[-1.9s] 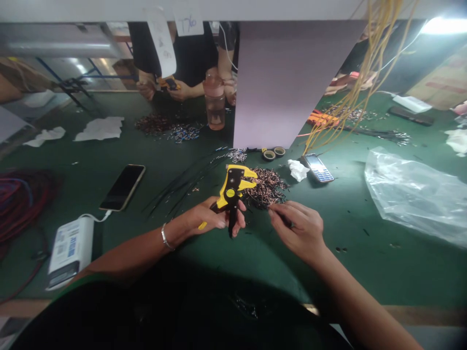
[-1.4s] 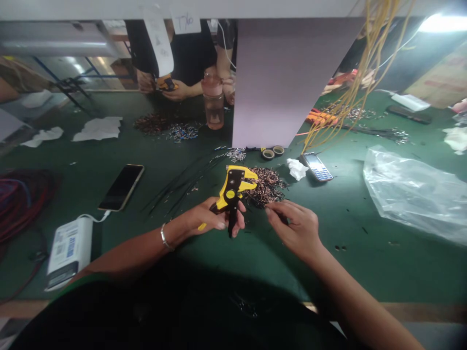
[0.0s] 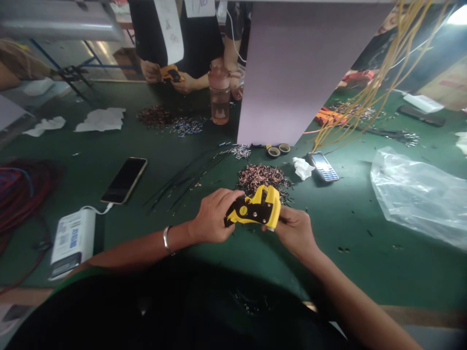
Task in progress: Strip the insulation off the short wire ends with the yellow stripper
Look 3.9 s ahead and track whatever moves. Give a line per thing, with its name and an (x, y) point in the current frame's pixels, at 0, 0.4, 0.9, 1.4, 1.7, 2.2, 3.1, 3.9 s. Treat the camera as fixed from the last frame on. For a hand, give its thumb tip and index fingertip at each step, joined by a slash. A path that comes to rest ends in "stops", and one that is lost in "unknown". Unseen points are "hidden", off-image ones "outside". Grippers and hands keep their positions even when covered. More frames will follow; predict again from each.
yellow and black wire stripper: (248, 210) (248, 211) (246, 202) (246, 204) (247, 206) (242, 199) (238, 196) (241, 204)
short black wire: (259, 210) (259, 211) (258, 212) (258, 211) (259, 211) (256, 209) (275, 200) (271, 202)
left hand: (231, 220)/(246, 195) (231, 222)/(245, 200) (232, 222)/(242, 211) (234, 220)/(240, 216) (235, 219)/(238, 216) (234, 220)/(237, 215) (221, 225)/(244, 224) (225, 234)/(243, 233)
right hand: (264, 214)/(258, 220) (264, 213)/(257, 215) (264, 215)/(257, 217) (264, 215)/(256, 217) (264, 215)/(257, 217) (264, 215)/(257, 216) (280, 203)/(273, 203) (276, 206)/(268, 207)

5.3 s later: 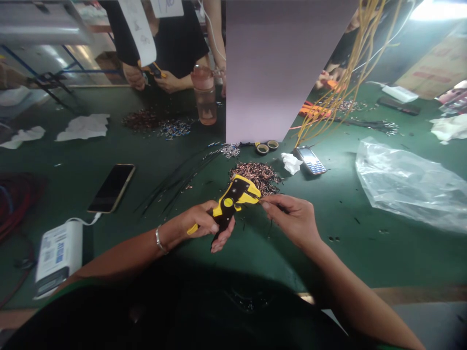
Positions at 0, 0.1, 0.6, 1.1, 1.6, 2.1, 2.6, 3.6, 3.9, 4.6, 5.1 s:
yellow and black wire stripper: (229, 202) (229, 201) (229, 200) (227, 199) (224, 195) (227, 198) (231, 200) (227, 199) (229, 200) (227, 194) (225, 190)
left hand: (218, 234)/(230, 232) (218, 233)/(229, 232) (223, 230)/(231, 227) (224, 232)/(229, 227) (225, 226)/(228, 223) (233, 229)/(231, 224) (228, 230)/(230, 229) (238, 227)/(234, 221) (238, 229)/(233, 223) (236, 225)/(227, 222) (232, 220)/(228, 215)
right hand: (266, 203)/(258, 206) (265, 204)/(258, 206) (264, 202)/(258, 202) (259, 201)/(256, 194) (262, 207)/(257, 214) (221, 221)/(226, 227) (216, 210)/(220, 214) (261, 204)/(257, 203) (262, 193)/(263, 177) (265, 194)/(262, 194) (269, 193)/(266, 194)

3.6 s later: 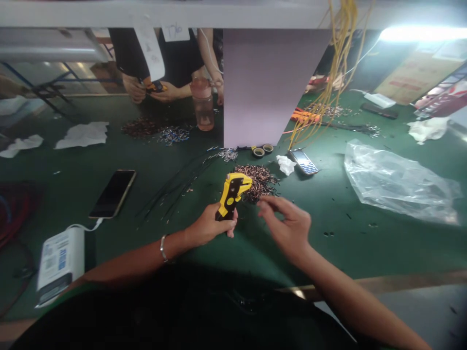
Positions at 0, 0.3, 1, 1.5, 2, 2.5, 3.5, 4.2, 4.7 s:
yellow and black wire stripper: (230, 199) (231, 200) (230, 195) (228, 191) (219, 181) (222, 184) (230, 193) (235, 199) (234, 200)
left hand: (241, 225)/(237, 220) (241, 227)/(236, 222) (239, 223)/(230, 221) (235, 219)/(231, 214) (232, 209)/(229, 201) (232, 212)/(229, 204) (233, 226)/(243, 208) (240, 230)/(243, 215) (240, 226)/(240, 218)
right hand: (262, 202)/(258, 201) (262, 192)/(262, 178) (265, 194)/(262, 193) (268, 192)/(266, 193) (260, 204)/(256, 206) (256, 211)/(251, 215) (267, 199)/(260, 202) (257, 211)/(248, 211) (254, 212)/(248, 213)

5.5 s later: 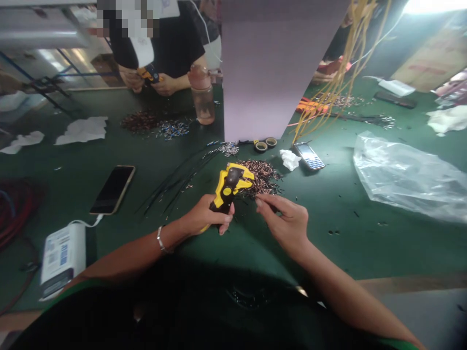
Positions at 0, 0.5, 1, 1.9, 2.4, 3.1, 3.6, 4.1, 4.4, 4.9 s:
yellow and black wire stripper: (228, 191) (235, 197) (235, 198) (234, 199) (237, 201) stops
short black wire: (255, 195) (262, 191) stops
left hand: (236, 222)/(234, 215) (235, 233)/(240, 225) (238, 233)/(240, 226) (239, 230)/(236, 225) (235, 237)/(245, 226) (235, 237)/(246, 225) (239, 235)/(245, 228) stops

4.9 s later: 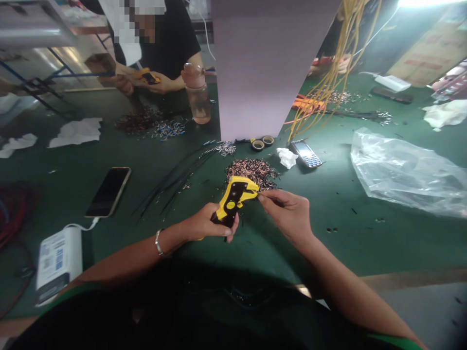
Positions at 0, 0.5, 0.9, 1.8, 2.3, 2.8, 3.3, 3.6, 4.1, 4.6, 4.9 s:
yellow and black wire stripper: (231, 204) (230, 203) (227, 200) (214, 180) (211, 178) (210, 177) (219, 185) (224, 192) (229, 197) stops
short black wire: hidden hidden hidden hidden (244, 215) (261, 198) (259, 200) (253, 203) (245, 206) stops
left hand: (235, 235)/(237, 229) (236, 233)/(234, 228) (235, 232)/(233, 225) (224, 211)/(224, 203) (224, 206)/(222, 198) (222, 206)/(222, 197) (224, 220)/(234, 201) (227, 225)/(236, 204) (230, 227)/(238, 209) (230, 223)/(233, 213) (231, 223)/(231, 217)
right hand: (262, 197)/(256, 199) (262, 197)/(256, 199) (262, 196)/(257, 197) (260, 199)/(258, 201) (248, 217)/(245, 220) (265, 203)/(265, 203) (261, 202)/(259, 204) (258, 205)/(255, 210) (252, 210)/(248, 216) stops

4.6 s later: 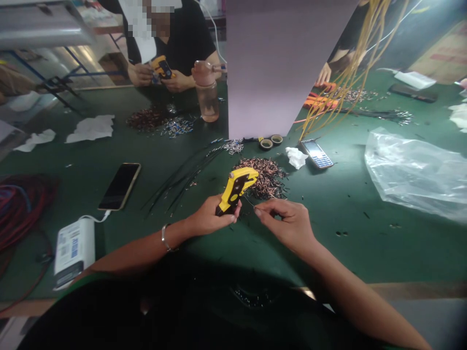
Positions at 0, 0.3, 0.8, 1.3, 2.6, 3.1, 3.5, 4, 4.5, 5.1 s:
short black wire: (252, 205) (252, 205) (251, 205) (250, 206) (268, 198) stops
left hand: (237, 221)/(240, 211) (238, 221)/(238, 215) (238, 219)/(236, 216) (237, 217)/(231, 216) (227, 236)/(241, 227) (228, 236)/(241, 229) (230, 235)/(241, 230) (232, 234)/(238, 229) (235, 231)/(235, 225) (231, 232)/(239, 223)
right hand: (259, 209)/(253, 215) (258, 209)/(252, 215) (258, 210)/(253, 216) (257, 212)/(251, 216) (270, 202)/(269, 202) (270, 204)/(268, 204) (269, 205)/(268, 206) (270, 205)/(269, 206) (270, 204)/(268, 203) (270, 201)/(269, 201)

